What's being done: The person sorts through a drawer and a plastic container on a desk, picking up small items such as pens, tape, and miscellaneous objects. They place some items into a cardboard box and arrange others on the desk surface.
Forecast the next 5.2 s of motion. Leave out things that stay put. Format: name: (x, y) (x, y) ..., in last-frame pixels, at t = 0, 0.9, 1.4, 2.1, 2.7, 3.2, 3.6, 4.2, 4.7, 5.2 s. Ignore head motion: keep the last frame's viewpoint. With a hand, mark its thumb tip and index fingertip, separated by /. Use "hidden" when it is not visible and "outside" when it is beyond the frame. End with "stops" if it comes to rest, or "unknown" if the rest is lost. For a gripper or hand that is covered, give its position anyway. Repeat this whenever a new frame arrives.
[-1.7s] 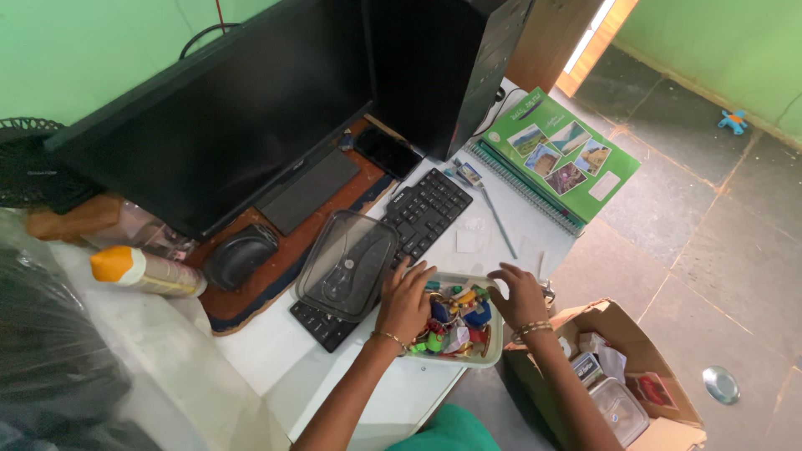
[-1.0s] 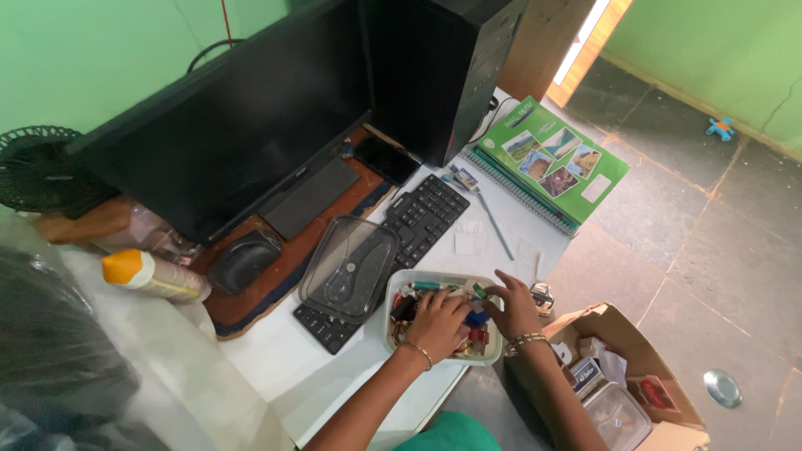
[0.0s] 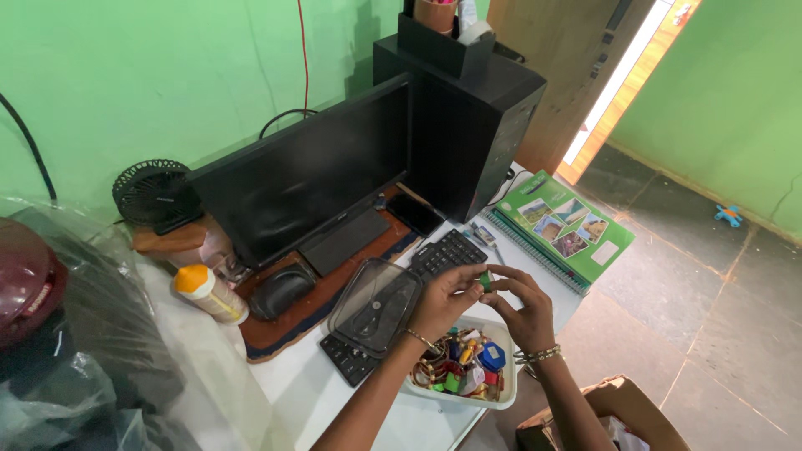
small green tape roll: (485, 281) (495, 257) (503, 245) (514, 270) (503, 315) (499, 289) (499, 289) (499, 289) hidden hidden
blue hexagonal case: (493, 357) (493, 357) (493, 357) (493, 357) (493, 357) (493, 357) (493, 357) (483, 315) (485, 263) (498, 261)
left hand: (480, 288)/(485, 268) (490, 263)/(485, 251) (493, 260)/(497, 249) (492, 291)/(498, 250) (471, 342)/(480, 329) (476, 354)/(479, 335) (470, 349)/(470, 327) (463, 311)/(467, 306) (472, 270)/(475, 259) (490, 278)/(482, 237)
right hand: (483, 298)/(489, 288) (490, 279)/(498, 266) (497, 267)/(501, 258) (517, 278)/(513, 273) (501, 323)/(506, 321) (495, 314)/(495, 309) (479, 359)/(480, 329) (489, 320)/(494, 308) (495, 278)/(501, 264) (511, 282)/(518, 267)

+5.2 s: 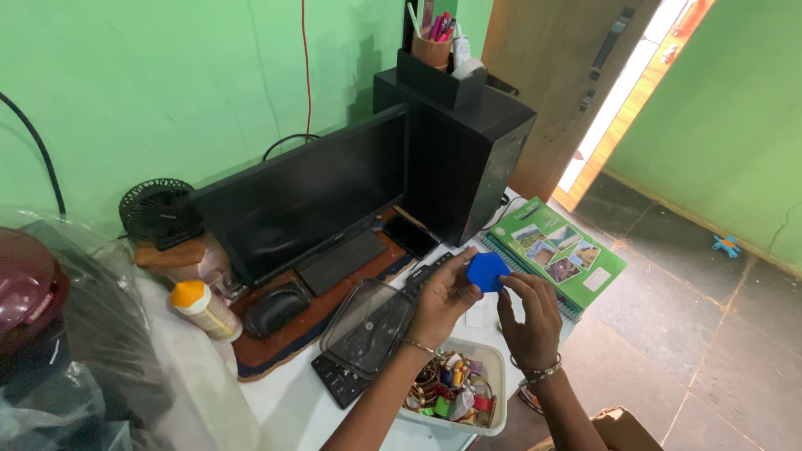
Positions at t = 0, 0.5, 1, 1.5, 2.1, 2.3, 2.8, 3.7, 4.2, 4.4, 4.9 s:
blue hexagonal case: (487, 272) (479, 263) (484, 278) (509, 305) (499, 303) stops
red tape roll: (482, 402) (482, 402) (482, 402) (482, 402) (482, 402) (482, 402) (482, 402) (469, 354) (470, 318) (475, 304) (470, 270)
left hand: (481, 289)/(474, 251) (480, 284)/(461, 254) (478, 291)/(469, 275) (481, 312)/(470, 288) (452, 332)/(456, 314) (452, 341)/(458, 325) (468, 379)/(465, 363) (443, 347)/(452, 327) (447, 313)/(451, 303) (455, 306)/(462, 295) (463, 288)/(465, 271)
right hand: (501, 293)/(506, 277) (484, 294)/(499, 263) (485, 295)/(498, 273) (514, 317)/(515, 315) (507, 307)/(505, 318) (507, 305)/(507, 320) (482, 367)/(482, 352) (479, 350)/(482, 341) (480, 318)/(480, 310) (472, 315)/(476, 293) (468, 289)/(469, 276)

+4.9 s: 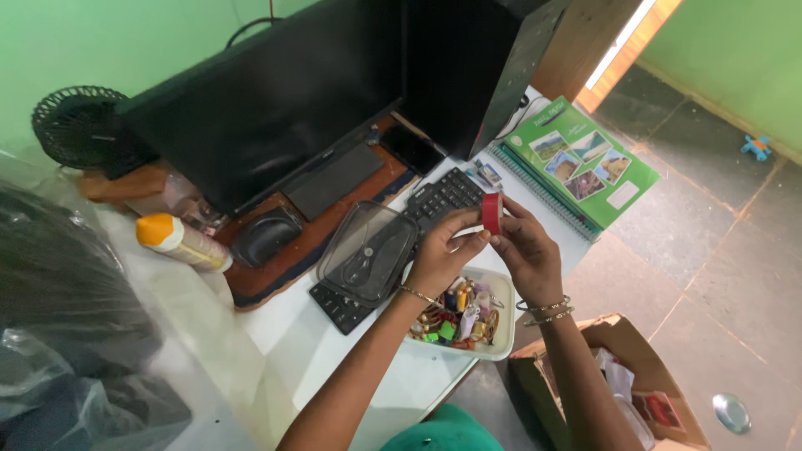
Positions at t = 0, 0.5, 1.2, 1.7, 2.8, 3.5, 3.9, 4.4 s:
red tape roll: (493, 213) (504, 192) (528, 186) (529, 195) (497, 254) (490, 241) stops
left hand: (485, 238)/(487, 216) (514, 235)/(509, 202) (521, 242)/(535, 205) (510, 240)/(524, 211) (441, 288)/(450, 278) (429, 292)/(440, 267) (422, 302)/(430, 274) (416, 309)/(426, 281)
right hand: (490, 239)/(492, 224) (511, 221)/(515, 208) (568, 193)/(534, 194) (539, 215)/(532, 210) (498, 263)/(501, 257) (481, 281)/(476, 274) (454, 329)/(438, 317) (449, 334)/(431, 321)

